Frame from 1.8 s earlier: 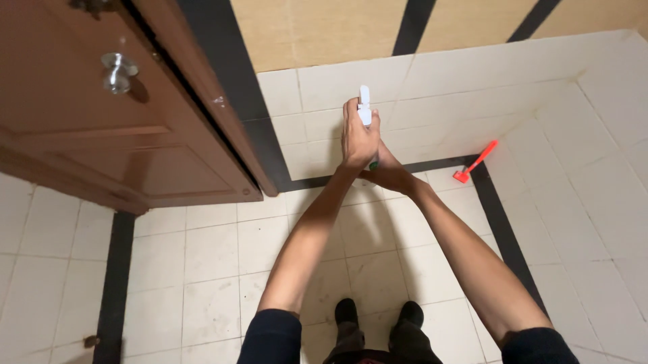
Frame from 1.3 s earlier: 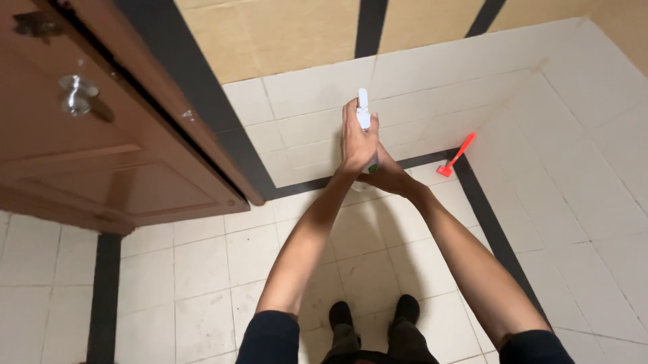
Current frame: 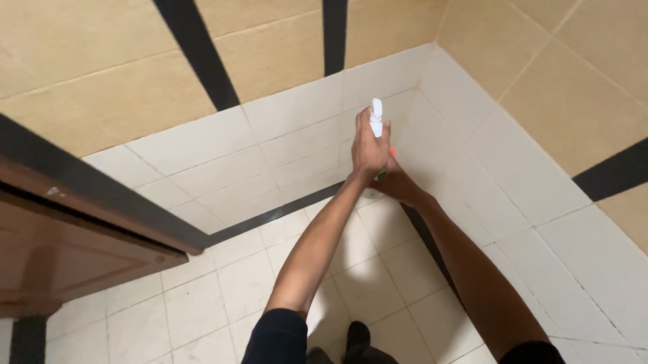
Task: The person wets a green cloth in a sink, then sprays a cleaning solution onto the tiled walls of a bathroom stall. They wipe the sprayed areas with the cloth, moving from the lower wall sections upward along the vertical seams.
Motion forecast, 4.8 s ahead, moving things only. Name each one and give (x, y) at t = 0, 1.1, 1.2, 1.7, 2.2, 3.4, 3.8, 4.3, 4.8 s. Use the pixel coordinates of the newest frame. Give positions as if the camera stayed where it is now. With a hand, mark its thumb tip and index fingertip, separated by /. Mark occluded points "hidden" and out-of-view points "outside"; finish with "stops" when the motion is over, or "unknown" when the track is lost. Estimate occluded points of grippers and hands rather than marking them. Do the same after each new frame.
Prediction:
clear spray bottle with white trigger: (377, 155) (368, 149) (365, 151) (318, 161) (255, 186) (163, 265) (193, 260) (224, 250) (271, 231)
left hand: (387, 123)/(370, 106) (375, 115)/(361, 106) (372, 116)/(359, 112) (315, 127)/(298, 116) (248, 151)/(238, 154) (147, 232)/(142, 239) (187, 226)/(172, 221) (216, 214)/(211, 219) (266, 195)/(255, 196)
right hand: (361, 181)/(368, 142) (357, 175)/(361, 138) (354, 176)/(357, 140) (313, 190)/(310, 144) (252, 217)/(245, 170) (160, 292)/(159, 251) (178, 288)/(182, 245) (217, 274)/(217, 237) (266, 252)/(264, 219)

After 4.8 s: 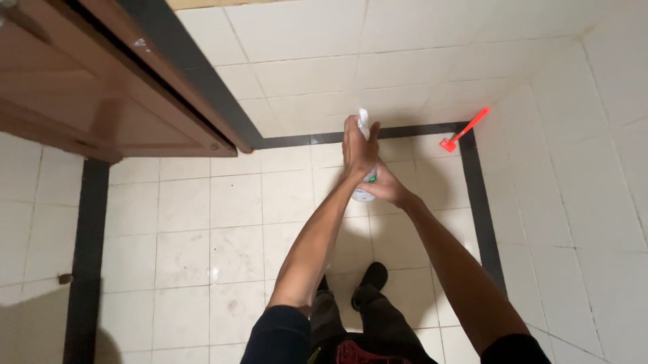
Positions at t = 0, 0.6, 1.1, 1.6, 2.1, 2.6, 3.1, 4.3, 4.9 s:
clear spray bottle with white trigger: (367, 164) (438, 158) (463, 155) (508, 152) (532, 149) (484, 128) (444, 75) (360, 38) (241, 34)
left hand: (377, 123)/(362, 120) (459, 120)/(443, 109) (488, 117)/(469, 118) (548, 117)/(534, 102) (576, 117)/(564, 104) (516, 86)/(497, 82) (485, 21)/(461, 2) outside outside
right hand: (354, 184)/(360, 148) (421, 177)/(432, 144) (444, 174)/(455, 144) (484, 171)/(492, 144) (501, 168)/(511, 143) (462, 150)/(464, 118) (416, 110)/(420, 68) (341, 86)/(352, 25) (230, 87)/(226, 31)

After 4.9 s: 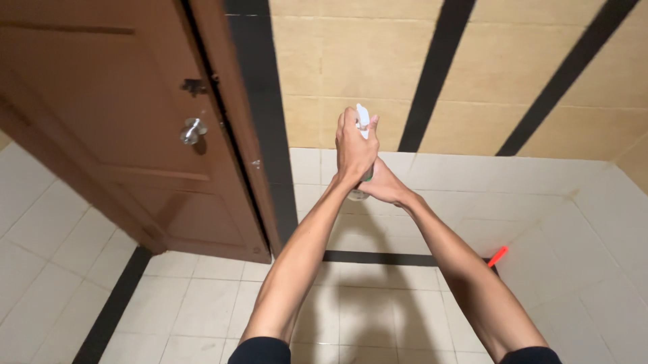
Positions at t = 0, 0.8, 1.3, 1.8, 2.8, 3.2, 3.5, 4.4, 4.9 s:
clear spray bottle with white trigger: (363, 158) (233, 173) (145, 200) outside outside outside outside outside outside
left hand: (375, 117)/(361, 119) (233, 148)/(201, 131) (135, 174)/(91, 173) outside outside outside outside outside outside
right hand: (349, 185)/(349, 156) (235, 196)/(226, 180) (159, 222)/(137, 200) outside outside outside outside outside outside

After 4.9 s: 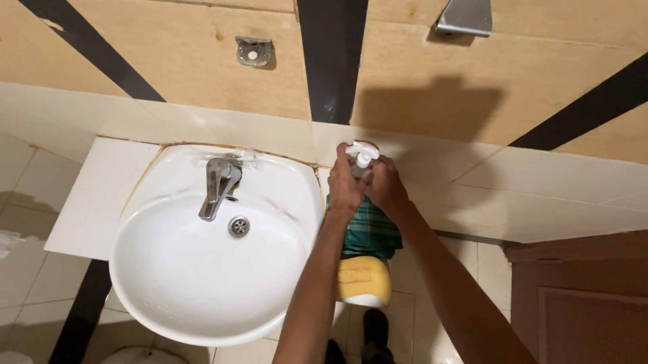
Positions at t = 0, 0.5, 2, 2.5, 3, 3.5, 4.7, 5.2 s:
left hand: (370, 174)/(348, 144) (370, 175)/(350, 145) (373, 178)/(350, 149) (373, 179)/(347, 149) (378, 178)/(348, 155) (363, 202)/(340, 186) (352, 250)/(343, 207) (348, 240)/(347, 210)
right hand: (362, 174)/(366, 163) (360, 177)/(367, 163) (369, 177)/(368, 169) (369, 178)/(372, 169) (364, 181)/(367, 170) (371, 213)/(385, 183) (376, 252)/(378, 207) (381, 254)/(378, 208)

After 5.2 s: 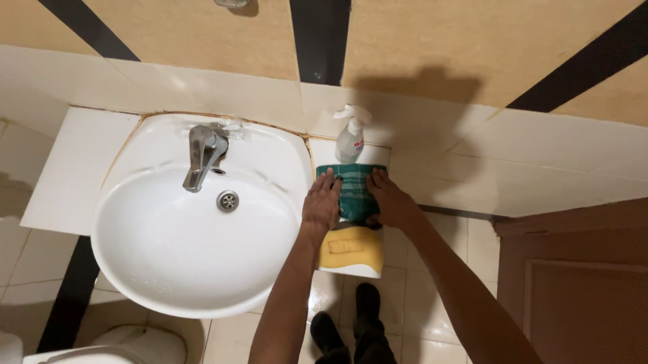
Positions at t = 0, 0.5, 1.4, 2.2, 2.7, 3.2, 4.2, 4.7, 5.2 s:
green plaid cloth: (354, 193) (354, 194) (355, 191) (355, 189) (353, 186) (438, 162) hidden hidden hidden
left hand: (339, 209)/(338, 179) (339, 216)/(338, 181) (336, 205)/(340, 178) (333, 198)/(339, 175) (332, 194)/(336, 176) (375, 184)/(400, 153) outside unknown
right hand: (371, 223)/(369, 176) (373, 221)/(370, 177) (373, 214)/(371, 177) (380, 212)/(368, 175) (374, 203)/(367, 177) (453, 193)/(449, 149) outside unknown

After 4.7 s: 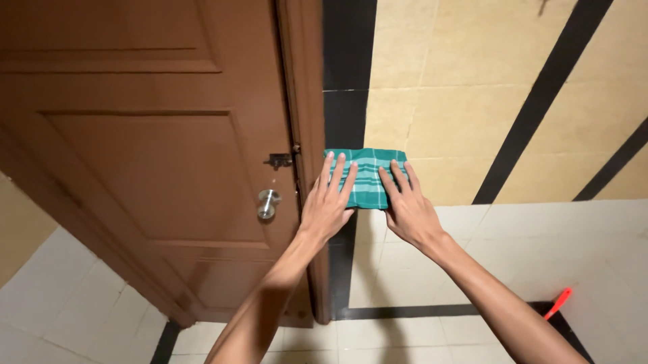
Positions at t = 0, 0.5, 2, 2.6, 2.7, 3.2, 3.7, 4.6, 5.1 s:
green plaid cloth: (367, 178) (478, 144) (614, 44) outside outside outside outside (548, 84) (599, 108)
left hand: (351, 211)/(353, 164) (445, 174)/(469, 126) (578, 103)/(607, 20) outside outside outside outside (528, 132)/(532, 72) (577, 157)/(583, 98)
right hand: (388, 209)/(382, 169) (471, 186)/(498, 134) (565, 106)/(640, 20) outside outside outside outside (559, 128)/(563, 68) (621, 140)/(619, 94)

